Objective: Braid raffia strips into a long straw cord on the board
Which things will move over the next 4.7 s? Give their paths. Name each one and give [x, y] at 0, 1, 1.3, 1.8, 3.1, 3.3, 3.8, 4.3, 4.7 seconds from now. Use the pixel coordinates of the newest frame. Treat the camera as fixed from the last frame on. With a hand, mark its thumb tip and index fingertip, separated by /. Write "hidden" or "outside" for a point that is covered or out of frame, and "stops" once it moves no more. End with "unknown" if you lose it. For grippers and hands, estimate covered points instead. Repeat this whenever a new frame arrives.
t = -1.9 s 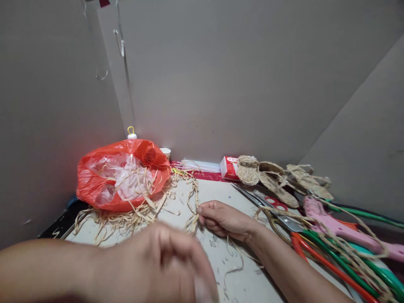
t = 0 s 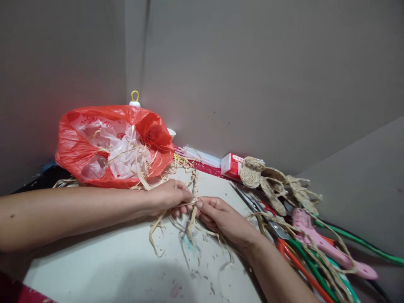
long raffia strip: [152, 233] [171, 251] [173, 257] [181, 237] [202, 246] [200, 248] [197, 248] hidden hidden
left hand: [194, 200]/[193, 202] [189, 209]/[191, 215] [191, 217]/[193, 215] [195, 207]/[194, 212] [199, 206]/[197, 211] [199, 208]/[197, 213] [195, 207]/[193, 216] [198, 206]/[186, 207] [200, 208]/[197, 217]
right hand: [194, 201]/[198, 217] [190, 201]/[203, 215] [189, 202]/[201, 216] [191, 200]/[204, 215] [197, 206]/[197, 217] [199, 209]/[199, 220] [203, 210]/[208, 224] [194, 215]/[192, 227] [197, 247]/[186, 235]

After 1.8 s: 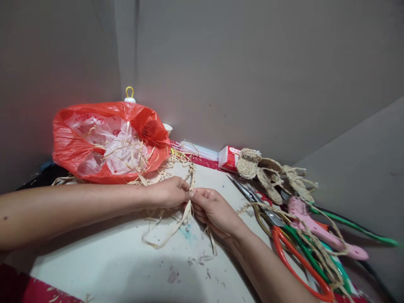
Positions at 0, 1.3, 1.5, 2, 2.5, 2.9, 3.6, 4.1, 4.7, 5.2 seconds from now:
long raffia strip: [177, 227] [197, 235] [196, 237] [193, 237] hidden hidden hidden hidden hidden hidden
left hand: [191, 198]/[190, 203] [194, 197]/[192, 202] [194, 199]/[192, 204] [190, 198]/[189, 208] [193, 197]/[182, 199] [195, 200]/[193, 208] [199, 192]/[189, 202] [193, 201]/[192, 209] [191, 202]/[191, 210] [192, 204]/[191, 209]
right hand: [186, 192]/[199, 205] [192, 198]/[193, 208] [195, 200]/[195, 211] [198, 201]/[203, 215] [190, 207]/[189, 218] [194, 237]/[183, 226] [190, 188]/[190, 201] [188, 194]/[198, 209] [185, 193]/[194, 206] [184, 192]/[192, 208]

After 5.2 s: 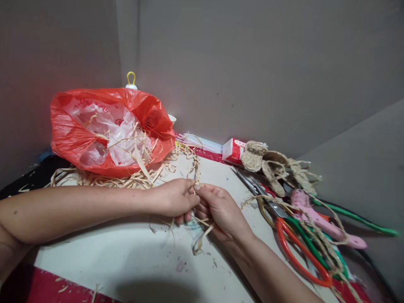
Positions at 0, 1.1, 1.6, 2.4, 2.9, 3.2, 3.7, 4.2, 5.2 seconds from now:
right hand: [192, 184]/[199, 200] [193, 192]/[196, 204] [196, 197]/[207, 208] [194, 203]/[192, 206] [195, 226]/[210, 250] [197, 178]/[198, 194] [194, 187]/[206, 202] [191, 186]/[204, 200] [193, 192]/[195, 201]

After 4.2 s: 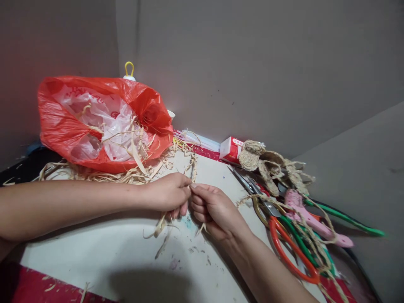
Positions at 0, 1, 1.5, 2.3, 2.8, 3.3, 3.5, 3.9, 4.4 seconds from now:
braided raffia cord: [193, 179] [192, 181] [193, 183] [192, 184] [187, 190] [186, 190] [186, 185] stops
wide raffia strip: [137, 158] [137, 158] [137, 158] [137, 158] [137, 158] [133, 136] [145, 128] [156, 119] [161, 134]
left hand: [191, 195]/[193, 202] [193, 187]/[189, 198] [198, 191]/[192, 199] [194, 190]/[187, 195] [186, 194]/[185, 200] [195, 191]/[194, 190] [184, 200]/[190, 201] [184, 199]/[184, 202] [184, 197]/[185, 201]
right hand: [189, 184]/[200, 198] [190, 190]/[192, 199] [190, 191]/[190, 203] [215, 174]/[215, 182] [186, 150]/[187, 155] [126, 139]/[134, 146] [145, 125]/[157, 131] [153, 126]/[159, 125] [163, 123]/[160, 118]

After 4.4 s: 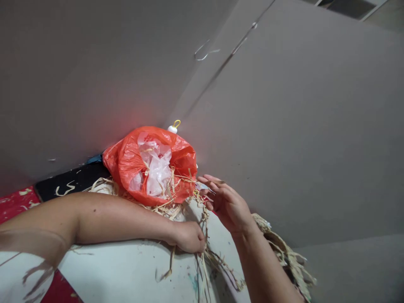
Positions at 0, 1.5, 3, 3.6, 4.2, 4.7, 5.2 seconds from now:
wide raffia strip: [199, 187] [214, 254] [210, 250] [208, 250] [209, 251] hidden hidden
left hand: [202, 252]/[202, 257] [212, 249]/[204, 252] [218, 251]/[207, 253] [216, 252]/[206, 254] [212, 252]/[206, 254] stops
right hand: [211, 185]/[206, 177] [222, 254]/[217, 262] [215, 252]/[216, 266] [212, 256]/[212, 268] [213, 256]/[216, 274] [210, 257]/[209, 269] [209, 256]/[206, 270]

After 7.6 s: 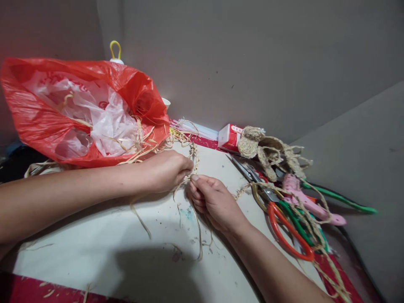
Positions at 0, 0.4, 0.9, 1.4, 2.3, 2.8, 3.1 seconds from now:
braided raffia cord: [194, 171] [195, 170] [191, 163] [194, 172] [189, 176] stops
left hand: [185, 174]/[183, 184] [190, 179]/[194, 188] [188, 191]/[195, 166] [195, 168]/[199, 160] [185, 183]/[184, 192] [192, 186]/[186, 193] [188, 185]/[180, 191]
right hand: [190, 175]/[196, 193] [192, 175]/[192, 189] [188, 179]/[197, 197] [192, 178]/[195, 189] [188, 185]/[191, 196] [188, 188]/[189, 200] [191, 186]/[196, 197]

